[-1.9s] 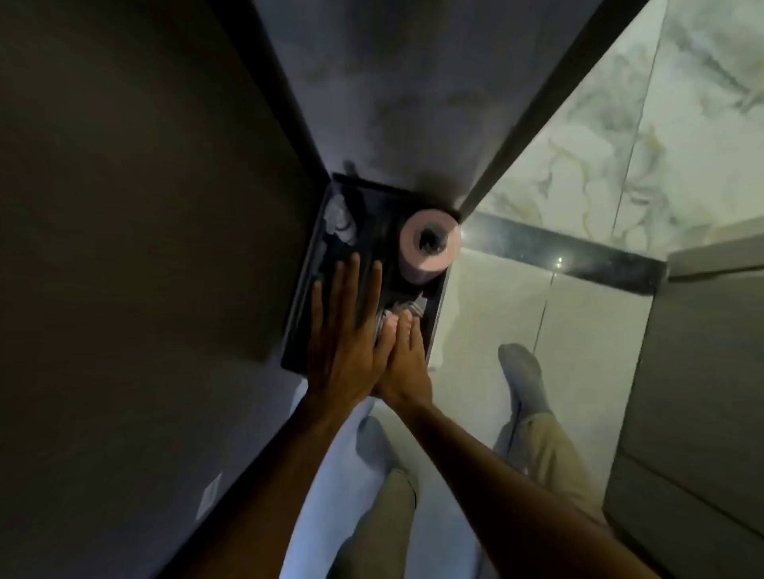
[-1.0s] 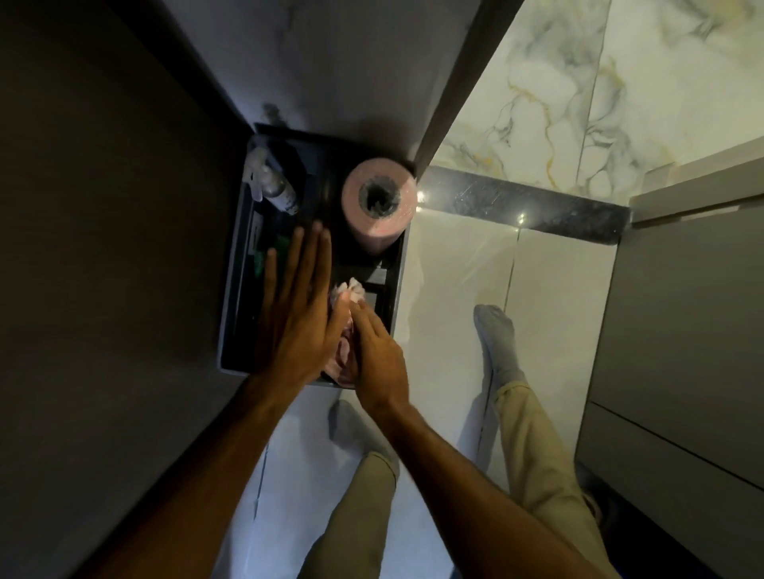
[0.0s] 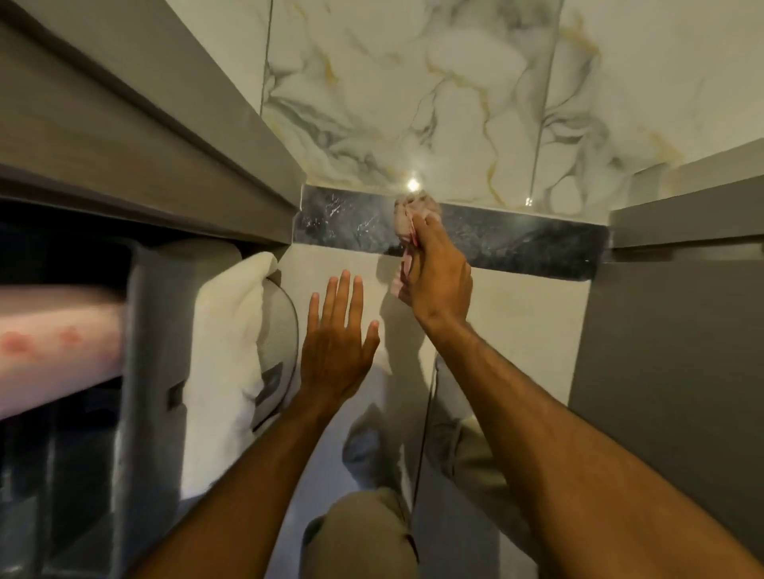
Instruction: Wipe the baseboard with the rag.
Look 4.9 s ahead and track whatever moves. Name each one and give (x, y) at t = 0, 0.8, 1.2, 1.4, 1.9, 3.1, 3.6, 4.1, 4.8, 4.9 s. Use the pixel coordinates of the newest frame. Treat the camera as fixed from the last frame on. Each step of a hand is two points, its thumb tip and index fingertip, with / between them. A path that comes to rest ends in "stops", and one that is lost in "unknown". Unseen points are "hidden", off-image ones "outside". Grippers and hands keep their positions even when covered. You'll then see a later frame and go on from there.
pink and white rag: (413, 236) (380, 220) (353, 231) (336, 200) (312, 236) (390, 203) (415, 214) (450, 243) (531, 228) (500, 227)
left hand: (374, 318)/(353, 281) (355, 303)/(340, 276) (353, 303)/(329, 277) (349, 302)/(324, 277) (346, 300)/(315, 278) (371, 299)/(352, 269) (376, 298)/(359, 266) (403, 299)/(394, 266) (427, 294)/(422, 258) (427, 294)/(421, 258)
right hand: (411, 232)/(414, 213) (364, 234)/(379, 203) (351, 245)/(346, 211) (322, 223)/(323, 188) (319, 264)/(301, 237) (376, 225)/(385, 187) (400, 241)/(411, 207) (435, 268)/(444, 235) (505, 228)/(537, 206) (480, 249)/(499, 216)

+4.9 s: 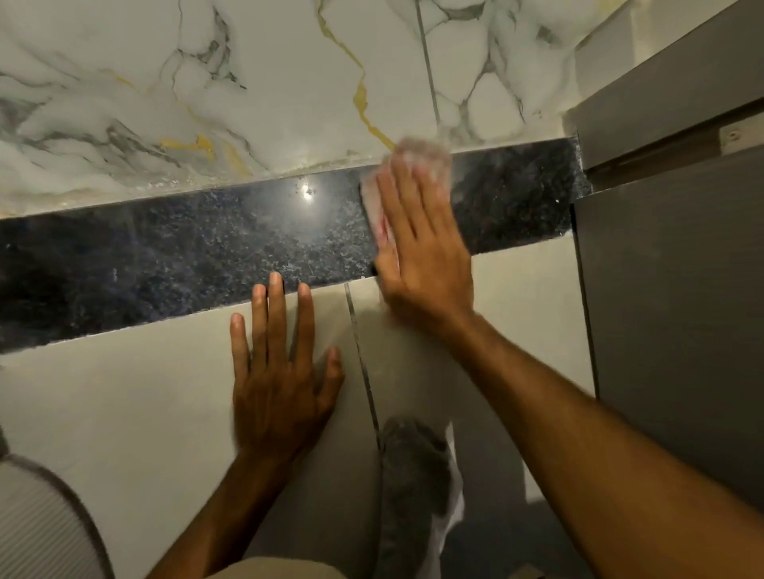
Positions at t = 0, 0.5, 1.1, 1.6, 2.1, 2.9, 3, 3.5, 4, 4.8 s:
pink and white rag: (406, 191) (485, 210) (543, 173) (538, 233) (546, 253) (541, 183) (534, 196) (549, 267) (448, 211) (218, 255)
left hand: (326, 347)/(291, 289) (347, 332)/(314, 275) (348, 330)/(314, 273) (350, 333)/(314, 275) (350, 336)/(314, 277) (349, 336)/(313, 277) (348, 335)/(312, 276) (348, 334)/(311, 275) (333, 342)/(294, 288) (213, 415)/(145, 390)
right hand: (386, 239)/(397, 171) (463, 250)/(497, 183) (512, 174)/(564, 139) (505, 263)/(562, 237) (505, 265)/(569, 247) (491, 204)/(556, 184) (492, 220)/(552, 194) (505, 282)/(560, 261) (420, 249)/(465, 204) (238, 297)/(219, 232)

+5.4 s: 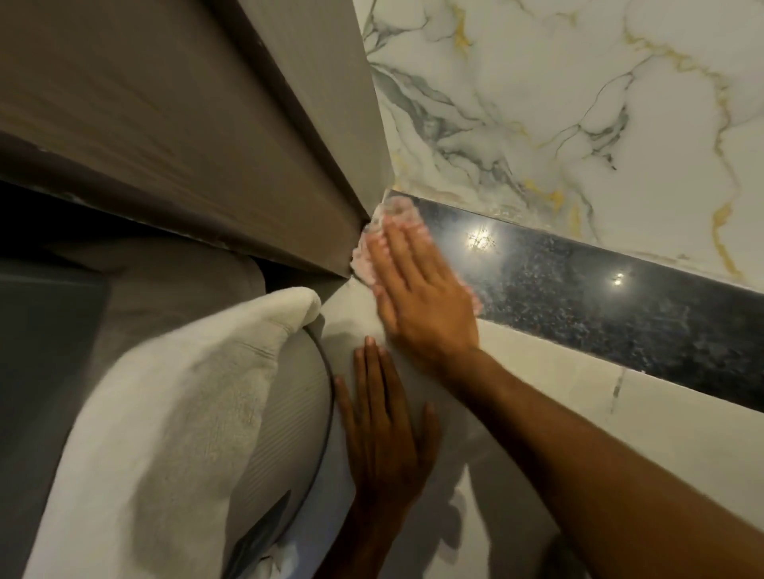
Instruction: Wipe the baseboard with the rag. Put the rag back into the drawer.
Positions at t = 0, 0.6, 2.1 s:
pink and white rag: (394, 244) (424, 300) hidden
right hand: (385, 280)/(389, 225) (429, 340)/(417, 290) unknown

